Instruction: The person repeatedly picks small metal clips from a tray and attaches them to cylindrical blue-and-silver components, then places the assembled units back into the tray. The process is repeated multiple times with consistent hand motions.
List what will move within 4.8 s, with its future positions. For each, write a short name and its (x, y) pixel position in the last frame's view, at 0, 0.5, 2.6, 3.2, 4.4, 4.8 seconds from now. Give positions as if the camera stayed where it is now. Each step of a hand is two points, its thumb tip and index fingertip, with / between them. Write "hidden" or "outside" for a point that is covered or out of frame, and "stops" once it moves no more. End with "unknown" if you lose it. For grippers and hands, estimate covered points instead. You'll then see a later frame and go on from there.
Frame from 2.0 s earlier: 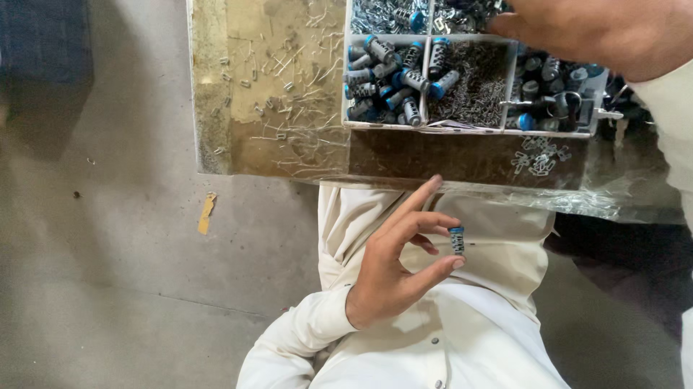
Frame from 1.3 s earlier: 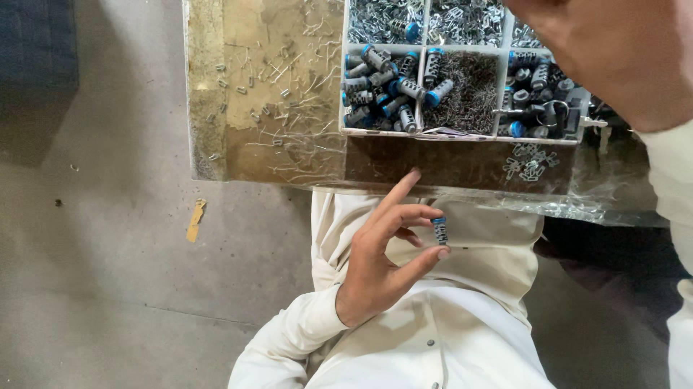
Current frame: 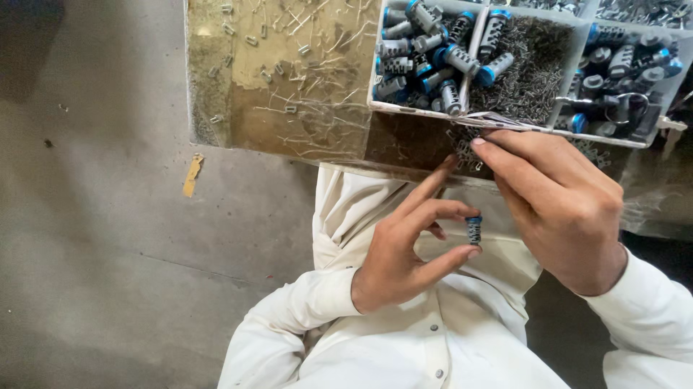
grey lock cylinder with blue cap: (474, 230) (475, 241) (435, 218) (431, 210) (464, 232) (445, 213)
left hand: (473, 253)/(471, 211) (472, 263)/(472, 223) (438, 239)/(430, 203) (433, 228)/(422, 191) (464, 247)/(459, 209) (447, 235)/(439, 191)
right hand: (496, 169)/(484, 141) (510, 168)/(509, 149) unknown

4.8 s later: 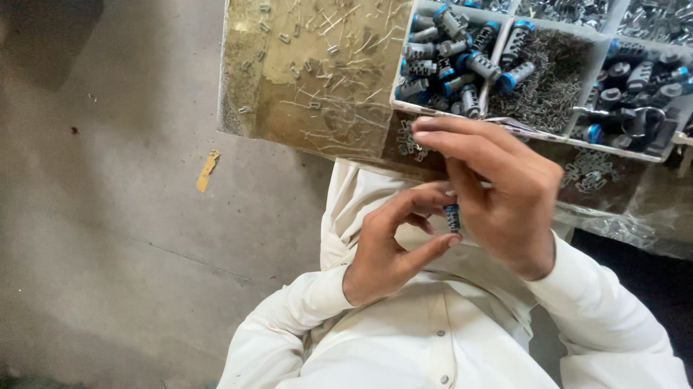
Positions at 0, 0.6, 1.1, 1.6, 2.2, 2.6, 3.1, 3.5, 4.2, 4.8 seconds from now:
grey lock cylinder with blue cap: (453, 218) (452, 209) (491, 245) (487, 247) (475, 233) (421, 201) (411, 193) (452, 217) (471, 225) (426, 209)
left hand: (453, 240)/(448, 196) (452, 231)/(448, 195) (487, 265)/(488, 225) (486, 268)/(488, 228) (473, 254)/(475, 213) (428, 222)/(418, 184) (415, 216)/(405, 179) (453, 238)/(448, 197) (467, 246)/(470, 206) (431, 230)/(425, 191)
right hand: (451, 146)/(428, 132) (622, 183)/(614, 161) outside outside (626, 179)/(633, 156) (451, 204)/(448, 179) (440, 190)/(440, 165) (467, 219)/(476, 203) (490, 233)/(502, 225) (459, 186)/(467, 173)

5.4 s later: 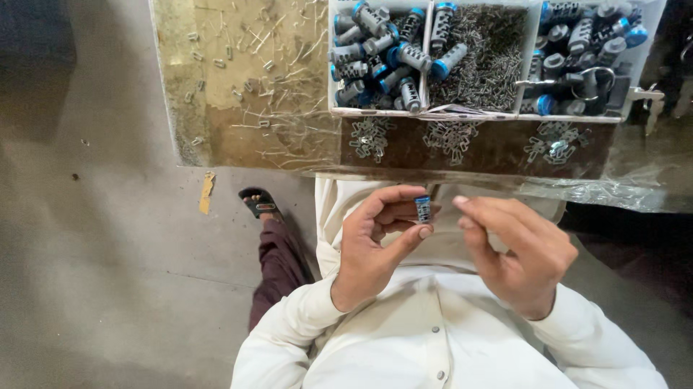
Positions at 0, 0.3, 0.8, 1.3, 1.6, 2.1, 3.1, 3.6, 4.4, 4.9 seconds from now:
grey lock cylinder with blue cap: (423, 210) (401, 201) (386, 194) (391, 195) (420, 203) (433, 206) (427, 207) (437, 211) (444, 216) (438, 222)
black-headed keys on a ring: (583, 86) (583, 86) (583, 86) (583, 86) (583, 86) (583, 86) (583, 86) (583, 86) (583, 86) (608, 113)
left hand: (426, 230)/(418, 192) (411, 221)/(398, 185) (393, 214)/(381, 179) (398, 213)/(385, 178) (422, 225)/(413, 184) (433, 228)/(429, 185) (426, 231)/(420, 187) (434, 233)/(431, 190) (432, 236)/(444, 196) (427, 228)/(438, 205)
right hand: (467, 210)/(465, 195) (442, 202)/(433, 180) (422, 182)/(414, 162) (431, 179)/(426, 157) (442, 197)/(450, 187) (445, 216)/(455, 207) (443, 205)/(452, 195) (445, 220)/(454, 210) (457, 216)/(465, 202) (598, 155)/(613, 131)

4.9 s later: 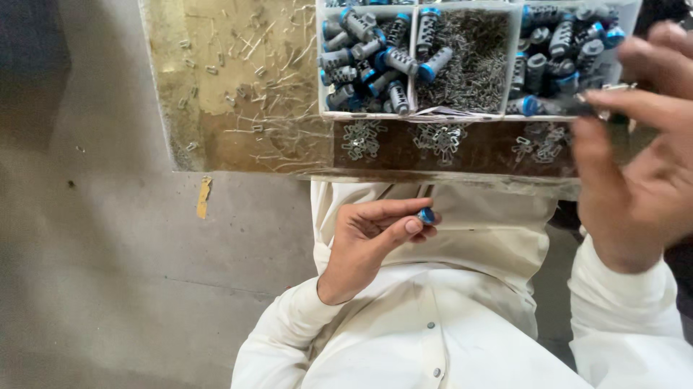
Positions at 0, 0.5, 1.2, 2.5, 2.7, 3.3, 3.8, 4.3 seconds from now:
grey lock cylinder with blue cap: (426, 217) (438, 223) hidden hidden hidden hidden hidden hidden
grey lock cylinder with blue cap: (435, 64) (435, 64) (435, 64) (453, 175) (437, 181) (465, 189) (467, 38) (483, 25)
black-headed keys on a ring: (585, 104) (487, 215) hidden hidden hidden hidden hidden hidden
left hand: (415, 223)/(426, 200) (426, 226)/(441, 210) (396, 212)/(400, 183) (258, 89)/(207, 35) (286, 83)/(253, 22) (454, 210)/(458, 170) (457, 84)/(461, 21) (470, 65)/(493, 3)
right hand: (577, 145)/(590, 121) (484, 214)/(486, 198) (466, 270)/(454, 254) (450, 177)/(469, 155) (443, 189)/(458, 164) (463, 198)/(485, 169) (497, 93)/(506, 62) (495, 72)/(511, 52)

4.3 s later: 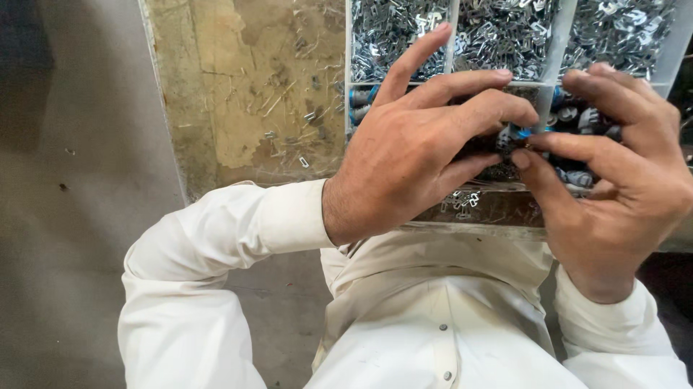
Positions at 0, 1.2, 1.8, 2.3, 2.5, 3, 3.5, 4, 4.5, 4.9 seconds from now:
grey lock cylinder with blue cap: (513, 136) (527, 150) (528, 149) (529, 151) (527, 155) (529, 151) (535, 151) stops
left hand: (494, 163)/(526, 118) (500, 171)/(532, 123) (504, 175)/(532, 122) (503, 178)/(531, 125) (504, 182)/(528, 128) (505, 174)/(532, 124) (507, 180)/(535, 123) (509, 181)/(539, 123) (507, 180)/(538, 124) (508, 175)/(546, 125)
right hand: (518, 158)/(537, 145) (524, 158)/(550, 151) (534, 160)/(549, 153) (534, 156)/(550, 152) (531, 159)/(551, 151) (532, 161)/(552, 152) (545, 163)/(558, 149) (545, 166)/(558, 155) (528, 166)/(545, 166) (517, 167)/(544, 159)

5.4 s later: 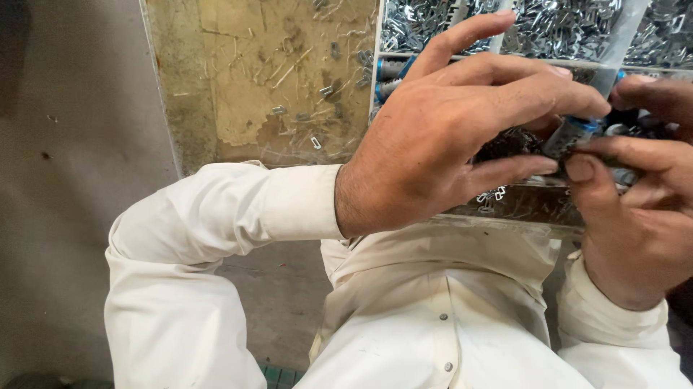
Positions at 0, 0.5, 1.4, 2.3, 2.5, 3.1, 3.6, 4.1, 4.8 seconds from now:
grey lock cylinder with blue cap: (572, 136) (574, 134) (562, 140) (567, 134) (569, 132) (568, 139) (564, 144) (540, 124) (482, 330)
left hand: (543, 169)/(597, 107) (543, 163)/(603, 104) (541, 176)/(591, 107) (540, 166)/(595, 109) (544, 167)/(599, 107) (537, 176)/(594, 112) (532, 172)/(588, 111) (531, 159)/(576, 93) (481, 346)/(488, 310)
right hand: (567, 155)/(586, 148) (565, 156)/(589, 148) (585, 164)/(596, 159) (549, 153)/(579, 147) (555, 163)/(579, 146) (569, 160)/(589, 155) (570, 157)/(594, 148) (596, 163)/(613, 138) outside

